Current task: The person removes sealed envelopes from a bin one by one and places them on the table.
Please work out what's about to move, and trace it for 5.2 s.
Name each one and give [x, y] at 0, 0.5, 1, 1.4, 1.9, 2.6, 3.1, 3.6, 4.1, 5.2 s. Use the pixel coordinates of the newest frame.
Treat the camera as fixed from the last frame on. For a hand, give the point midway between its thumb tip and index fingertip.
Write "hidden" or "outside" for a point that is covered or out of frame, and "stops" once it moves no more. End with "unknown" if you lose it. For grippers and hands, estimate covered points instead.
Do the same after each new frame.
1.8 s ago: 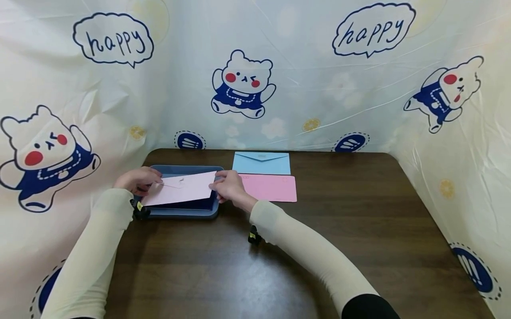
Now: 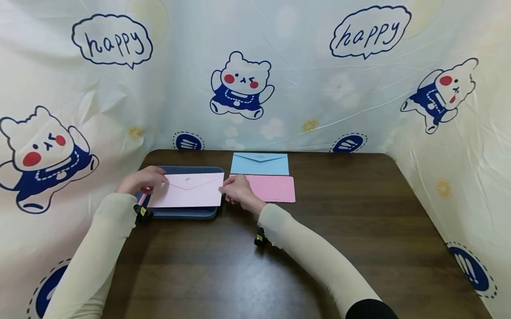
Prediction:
pale lilac envelope: [187, 191] [190, 191] [195, 192] [197, 191] [201, 191] [209, 193] [219, 195] [228, 197] [238, 198] [252, 205]
left hand: [158, 179] [161, 178] [164, 179] [166, 179] [172, 179] [180, 181] [188, 180] [197, 182] [205, 183] [215, 191]
right hand: [212, 189] [217, 189] [221, 190] [223, 190] [227, 190] [237, 194] [247, 196] [258, 199] [267, 202] [281, 208]

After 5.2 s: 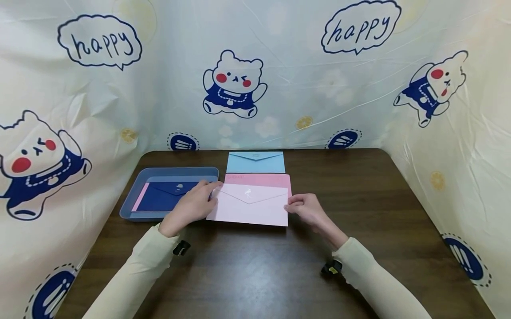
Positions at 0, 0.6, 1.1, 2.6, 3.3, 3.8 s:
pale lilac envelope: [248, 204] [258, 209] [259, 213] [257, 218] stops
left hand: [211, 192] [207, 201] [204, 213] stops
right hand: [278, 206] [286, 211] [288, 213] [284, 217] stops

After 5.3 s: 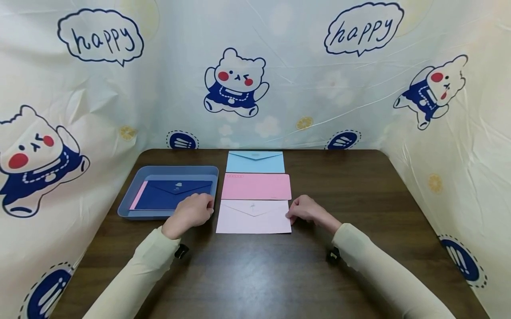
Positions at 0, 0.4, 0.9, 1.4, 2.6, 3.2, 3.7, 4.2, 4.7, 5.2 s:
left hand: [203, 212] [203, 212] [203, 213] [202, 212] [205, 197] [201, 186] [194, 180] [188, 177] [179, 176] [170, 178]
right hand: [281, 216] [281, 216] [283, 217] [283, 216] [252, 210] [225, 195] [219, 185] [205, 180] [200, 175] [202, 175]

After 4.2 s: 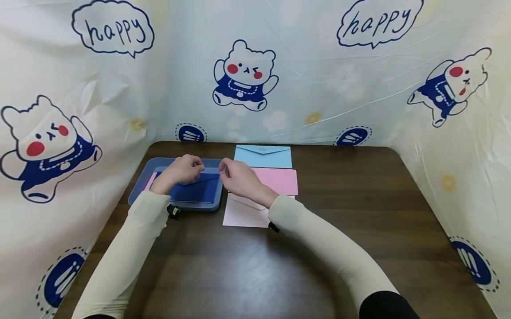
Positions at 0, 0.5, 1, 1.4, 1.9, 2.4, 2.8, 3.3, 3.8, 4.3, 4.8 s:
left hand: [196, 170] [187, 168] [179, 170] [169, 172] [162, 175] stops
right hand: [212, 173] [208, 168] [209, 168] [207, 173] [206, 173] [204, 176] [201, 179] [199, 181] stops

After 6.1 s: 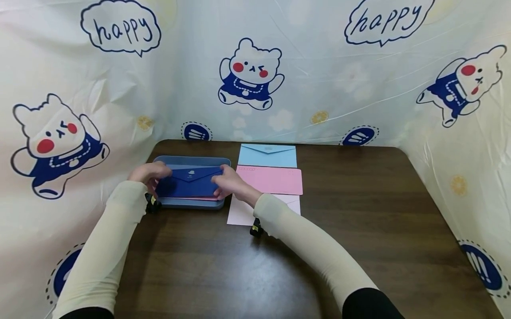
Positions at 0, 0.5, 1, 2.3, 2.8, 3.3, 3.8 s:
navy blue envelope: [189, 183] [188, 183] [188, 182] [188, 182] [193, 181] [197, 179] [203, 175]
right hand: [208, 172] [211, 173] [211, 174] [207, 182] [213, 180] [217, 176] [223, 175]

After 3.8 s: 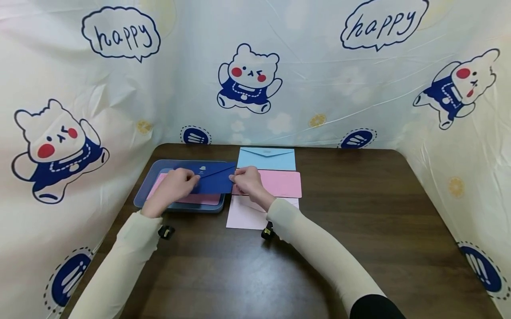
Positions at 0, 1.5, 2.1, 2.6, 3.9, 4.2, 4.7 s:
navy blue envelope: [202, 179] [224, 183] [231, 185] [237, 186] [251, 187] [257, 187] [264, 188]
left hand: [188, 184] [212, 209] stops
right hand: [223, 178] [247, 183] [254, 186] [260, 186] [276, 187] [281, 187] [289, 188]

